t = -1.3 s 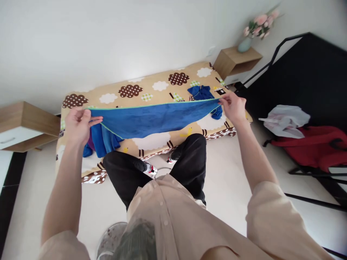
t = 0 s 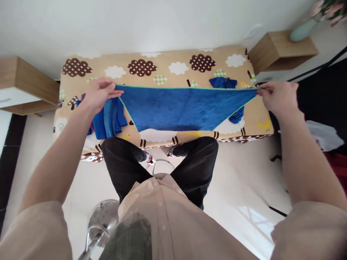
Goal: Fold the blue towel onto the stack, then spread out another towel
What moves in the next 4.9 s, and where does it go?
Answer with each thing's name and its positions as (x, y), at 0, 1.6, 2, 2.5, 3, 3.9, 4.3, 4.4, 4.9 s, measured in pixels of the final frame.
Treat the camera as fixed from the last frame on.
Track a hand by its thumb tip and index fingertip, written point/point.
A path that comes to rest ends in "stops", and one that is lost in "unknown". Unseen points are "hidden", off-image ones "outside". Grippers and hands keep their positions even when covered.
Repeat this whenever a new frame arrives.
blue towel with green trim: (179, 108) (171, 112) (170, 115) stops
left hand: (116, 82)/(114, 84) (134, 135)/(136, 136) (136, 141)/(137, 143) (149, 132)/(148, 135) (149, 136)/(148, 137) stops
right hand: (257, 89)/(255, 90) (206, 133)/(204, 134) (207, 136)/(204, 136) (207, 124)/(206, 122) (197, 97)/(200, 93) (194, 98)/(196, 94) (192, 98)/(195, 93) (185, 101)/(189, 95) (190, 98)/(193, 94)

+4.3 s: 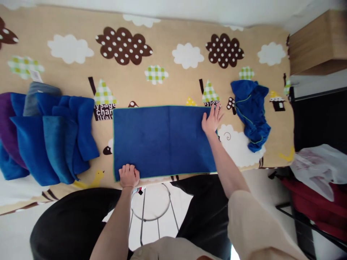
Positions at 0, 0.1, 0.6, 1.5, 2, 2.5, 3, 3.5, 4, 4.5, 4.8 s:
left hand: (134, 168)/(134, 169) (134, 168)/(134, 169) (134, 168)/(134, 169) (134, 169)/(134, 171) (148, 127)/(146, 116) (140, 114)/(136, 104) (140, 163)/(138, 151) (140, 165)/(137, 151) (114, 180)/(101, 169) outside outside
right hand: (204, 114)/(210, 105) (195, 118)/(200, 109) (201, 113)/(206, 105) (173, 162)/(177, 151) (172, 163)/(176, 151) (172, 162)/(176, 151) (172, 162)/(176, 150) (176, 162)/(179, 152) (220, 174)/(221, 172) (174, 192)/(176, 192) (171, 188)/(172, 189)

